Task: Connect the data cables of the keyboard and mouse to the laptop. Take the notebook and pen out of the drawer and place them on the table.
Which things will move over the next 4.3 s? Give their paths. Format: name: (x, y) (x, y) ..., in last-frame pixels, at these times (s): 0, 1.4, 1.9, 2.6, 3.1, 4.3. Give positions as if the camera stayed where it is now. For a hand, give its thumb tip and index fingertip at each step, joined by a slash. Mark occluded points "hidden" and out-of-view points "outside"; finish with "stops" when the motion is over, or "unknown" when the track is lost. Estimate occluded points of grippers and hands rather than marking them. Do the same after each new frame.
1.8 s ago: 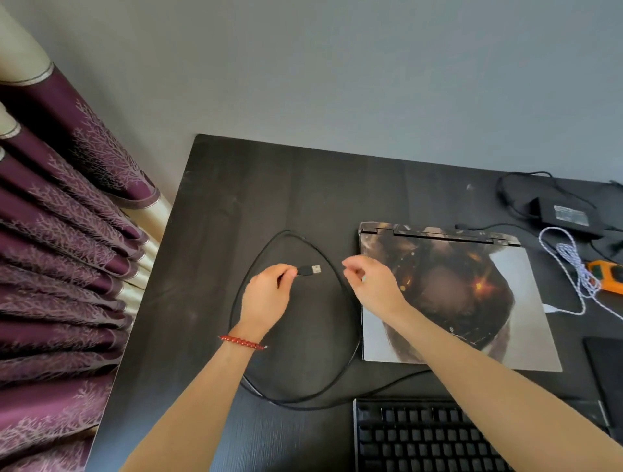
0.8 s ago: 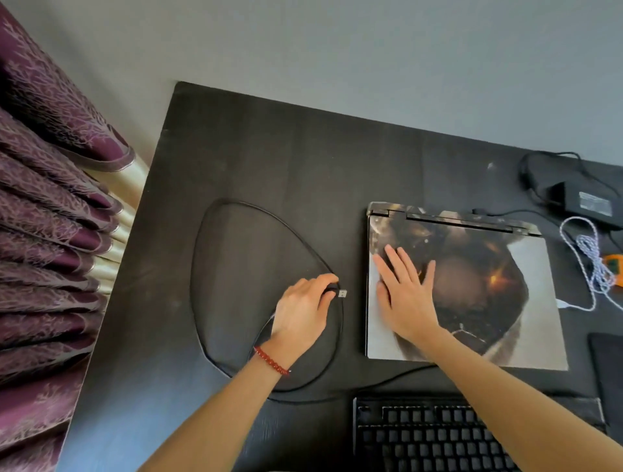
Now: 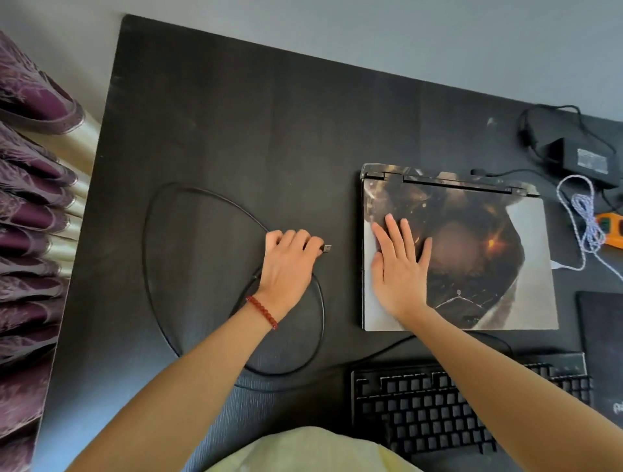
black USB keyboard cable: (317, 277) (295, 279) (304, 284) outside hidden hidden
left hand: (310, 250)/(313, 250) (353, 255)/(353, 247) (353, 256)/(356, 241) outside outside outside
right hand: (380, 252)/(375, 226) (381, 267)/(384, 239) (379, 267)/(379, 240) outside outside outside

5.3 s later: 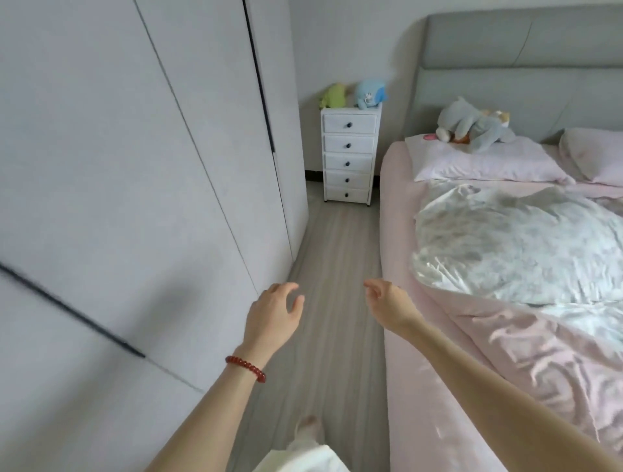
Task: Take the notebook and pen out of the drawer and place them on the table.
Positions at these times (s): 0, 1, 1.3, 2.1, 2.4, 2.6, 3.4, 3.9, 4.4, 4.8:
purple illustrated notebook: hidden hidden hidden (340, 117) (340, 117) (340, 117) (340, 131) (343, 122) (339, 101) (332, 99)
black pen: hidden hidden hidden (355, 118) (355, 118) (355, 118) (355, 134) (357, 125) (341, 107) (332, 106)
left hand: (298, 297)/(295, 288) (343, 109)/(342, 110) (333, 111)/(332, 110) (330, 124)/(332, 120) (333, 126)/(335, 122) (333, 125)/(335, 124) (341, 136)/(328, 131) (338, 124)/(336, 119) (340, 105)/(341, 109) (333, 104)/(333, 107)
right hand: (371, 290)/(362, 284) (376, 107)/(375, 107) (355, 106)/(356, 106) (346, 129)/(346, 132) (352, 124)/(353, 119) (352, 128)/(352, 127) (355, 135)/(360, 138) (359, 126)/(360, 129) (346, 111)/(344, 111) (343, 107)/(341, 107)

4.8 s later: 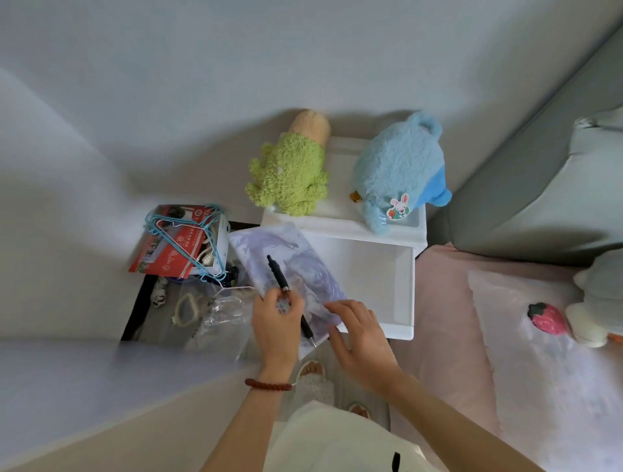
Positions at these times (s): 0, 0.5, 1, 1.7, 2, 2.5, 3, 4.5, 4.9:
white plastic drawer with black knob: (350, 287) (341, 289) (345, 282) (333, 252) (338, 252) (338, 252) hidden hidden hidden
purple illustrated notebook: (290, 282) (280, 294) (260, 311) (265, 263) (299, 272) outside hidden hidden hidden
black pen: (289, 297) (267, 283) (241, 298) (257, 265) (288, 276) outside hidden hidden hidden
left hand: (292, 291)/(292, 300) (272, 297)/(266, 293) (249, 309)/(238, 298) (251, 285)/(254, 241) (271, 295)/(289, 255) outside unknown
right hand: (329, 325)/(322, 307) (339, 354)/(329, 325) (364, 341)/(330, 311) (336, 251)/(310, 232) (353, 288)/(348, 258) outside unknown

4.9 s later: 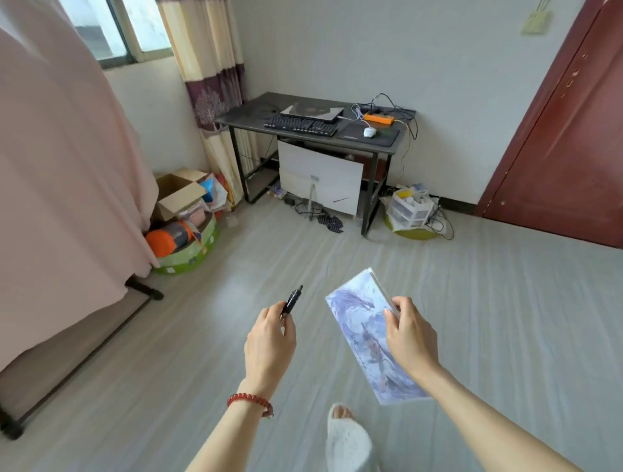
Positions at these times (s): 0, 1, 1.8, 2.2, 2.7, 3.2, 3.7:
purple illustrated notebook: (375, 338) (294, 119) (247, 102) (233, 110) (238, 115) stops
black pen: (291, 302) (258, 108) (230, 95) (228, 111) (236, 114) (252, 110) (252, 114)
left hand: (284, 315)/(286, 306) (257, 111)/(257, 111) (229, 95)/(229, 96) (224, 111)/(225, 112) (235, 113)/(234, 112) (251, 109)/(249, 111) (247, 110)/(247, 115)
right hand: (390, 310)/(393, 309) (301, 110)/(302, 112) (257, 99)/(257, 99) (245, 109)/(246, 109) (266, 112)/(262, 106) (263, 107)/(264, 106) (251, 116)/(253, 114)

